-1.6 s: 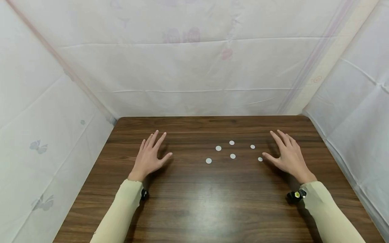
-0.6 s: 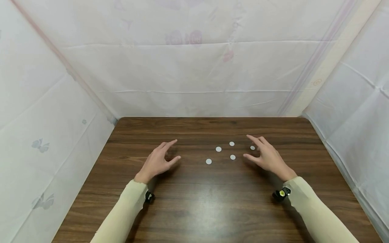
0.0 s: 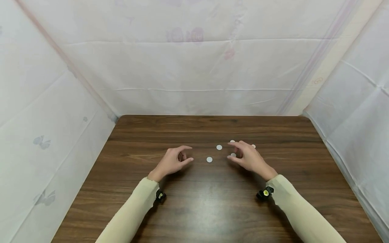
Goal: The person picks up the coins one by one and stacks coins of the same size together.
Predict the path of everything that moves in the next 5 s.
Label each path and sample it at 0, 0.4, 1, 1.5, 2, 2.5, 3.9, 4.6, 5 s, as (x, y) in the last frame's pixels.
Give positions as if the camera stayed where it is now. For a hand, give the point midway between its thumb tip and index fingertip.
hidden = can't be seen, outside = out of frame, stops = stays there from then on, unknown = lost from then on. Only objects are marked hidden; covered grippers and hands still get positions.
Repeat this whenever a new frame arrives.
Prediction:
large silver coin: (209, 159) (209, 159) (209, 159) (209, 160) (208, 159) (206, 158) (196, 159) (193, 159) (193, 159)
left hand: (187, 155) (192, 157) (197, 158) (202, 159) (203, 159) (200, 158) (190, 159) (187, 159) (187, 159)
right hand: (223, 151) (216, 154) (209, 158) (206, 159) (205, 160) (202, 159) (192, 159) (189, 159) (189, 159)

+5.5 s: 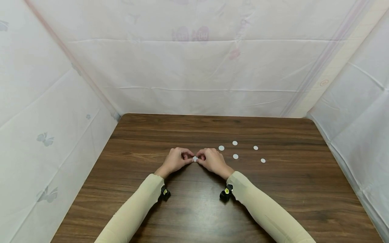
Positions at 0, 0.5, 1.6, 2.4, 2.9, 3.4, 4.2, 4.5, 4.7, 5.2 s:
right hand: (191, 159) (191, 159) (212, 149) stops

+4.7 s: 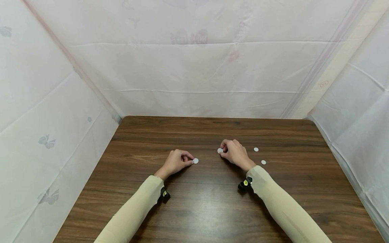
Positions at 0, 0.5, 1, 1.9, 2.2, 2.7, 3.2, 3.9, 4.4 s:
large silver coin: (220, 151) (218, 151) (218, 151) (218, 152) (217, 153) (214, 155) (210, 157) (202, 160) (199, 160)
right hand: (216, 152) (215, 151) (213, 149) (213, 152) (212, 153) (209, 156) (204, 159) (197, 161) (194, 162)

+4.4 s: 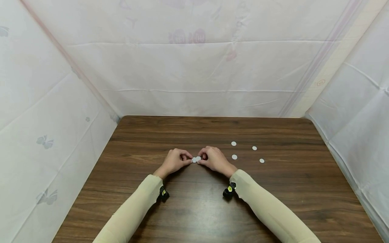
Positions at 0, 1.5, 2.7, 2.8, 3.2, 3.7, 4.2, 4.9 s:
right hand: (193, 161) (190, 161) (191, 161) (191, 161) (191, 161) (191, 161) (192, 159) (207, 155)

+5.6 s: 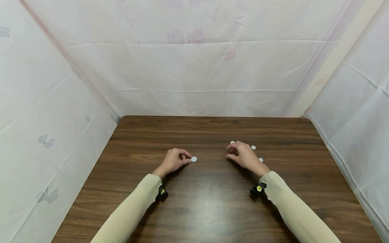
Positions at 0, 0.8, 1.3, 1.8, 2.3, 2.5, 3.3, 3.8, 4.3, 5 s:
medium silver coin: hidden (233, 156) (233, 156) (232, 157) (231, 159) (230, 160) (228, 164) stops
right hand: (222, 154) (230, 157) (229, 157) (229, 158) (227, 160) (227, 161) (225, 166) stops

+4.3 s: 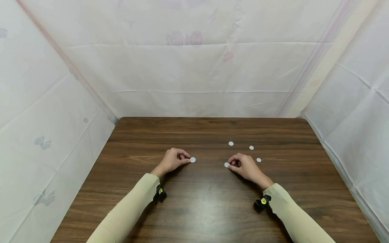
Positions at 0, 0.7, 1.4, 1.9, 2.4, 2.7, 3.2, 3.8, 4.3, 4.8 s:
left hand: (185, 160) (196, 150) (215, 143) (222, 142) (228, 143) stops

